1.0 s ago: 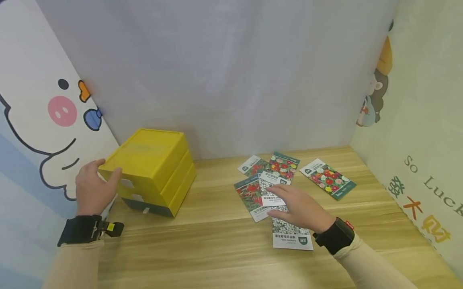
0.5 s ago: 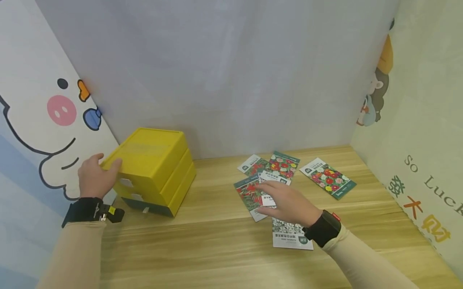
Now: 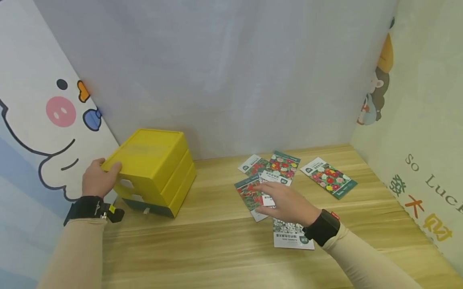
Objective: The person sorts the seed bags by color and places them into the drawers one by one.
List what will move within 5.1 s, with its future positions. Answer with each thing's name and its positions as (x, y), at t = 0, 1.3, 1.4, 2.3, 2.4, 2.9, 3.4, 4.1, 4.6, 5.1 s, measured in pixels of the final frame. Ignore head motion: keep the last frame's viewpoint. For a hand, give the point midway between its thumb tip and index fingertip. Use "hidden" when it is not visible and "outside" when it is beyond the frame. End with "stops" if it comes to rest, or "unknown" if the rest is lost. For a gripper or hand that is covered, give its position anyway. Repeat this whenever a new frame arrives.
yellow drawer cabinet with green base: (151, 171) (159, 171) (162, 170) (183, 166) (185, 165) (190, 165) (193, 164) (193, 164) (197, 162) (202, 161)
yellow drawer with white handle: (130, 184) (144, 185) (148, 184) (180, 176) (183, 176) (192, 175) (194, 174) (196, 173) (201, 171) (207, 170)
left hand: (114, 160) (127, 166) (130, 166) (155, 164) (158, 164) (163, 150) (178, 150) (179, 149) (184, 147) (189, 146)
right hand: (251, 196) (245, 179) (243, 176) (223, 149) (220, 146) (204, 135) (199, 146) (200, 145) (205, 144) (210, 144)

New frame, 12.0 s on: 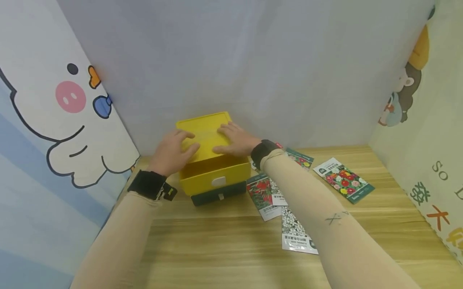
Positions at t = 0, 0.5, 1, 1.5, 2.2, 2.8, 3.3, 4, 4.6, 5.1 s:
yellow drawer with white handle: (216, 174) (217, 176) (217, 176) (217, 175) (216, 175) (217, 175) (217, 176) (220, 182) (222, 185) (223, 188)
left hand: (196, 141) (204, 142) stops
right hand: (214, 139) (213, 140) (212, 141) (215, 139) (245, 159) (242, 163) (242, 165) (249, 177) (249, 185) (254, 190)

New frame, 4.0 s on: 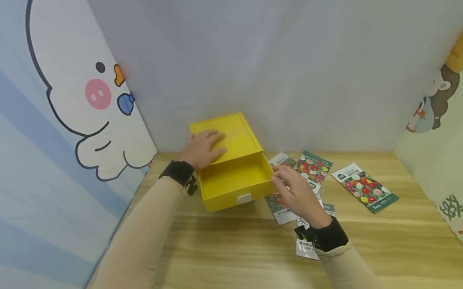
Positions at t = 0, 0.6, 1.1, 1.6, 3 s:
yellow drawer with white handle: (237, 183) (239, 186) (241, 189) stops
right hand: (267, 179) (266, 187) (271, 193) (271, 195) (282, 184)

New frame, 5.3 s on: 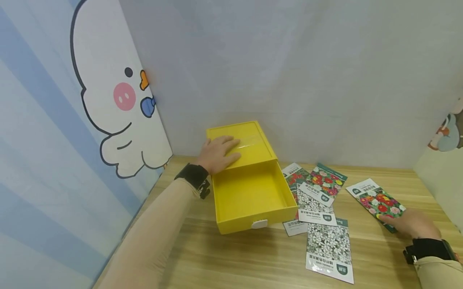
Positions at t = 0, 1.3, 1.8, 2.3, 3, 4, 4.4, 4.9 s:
multicolored zinnia seed packet: (378, 203) (382, 204) (381, 202) (380, 200) (381, 194) (367, 172) (361, 174) (346, 170)

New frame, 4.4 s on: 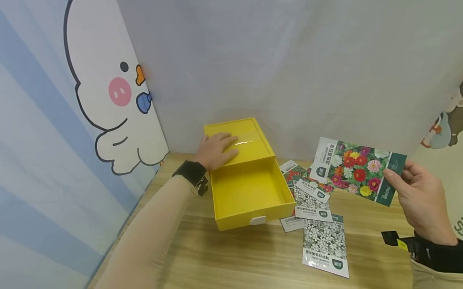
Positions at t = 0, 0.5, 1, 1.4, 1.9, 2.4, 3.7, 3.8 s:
multicolored zinnia seed packet: (357, 171) (343, 168) (319, 166) (305, 167) (290, 174) (286, 179) (272, 187) (271, 187)
right hand: (382, 162) (365, 157) (337, 153) (321, 151) (306, 150) (300, 153) (285, 163) (284, 164)

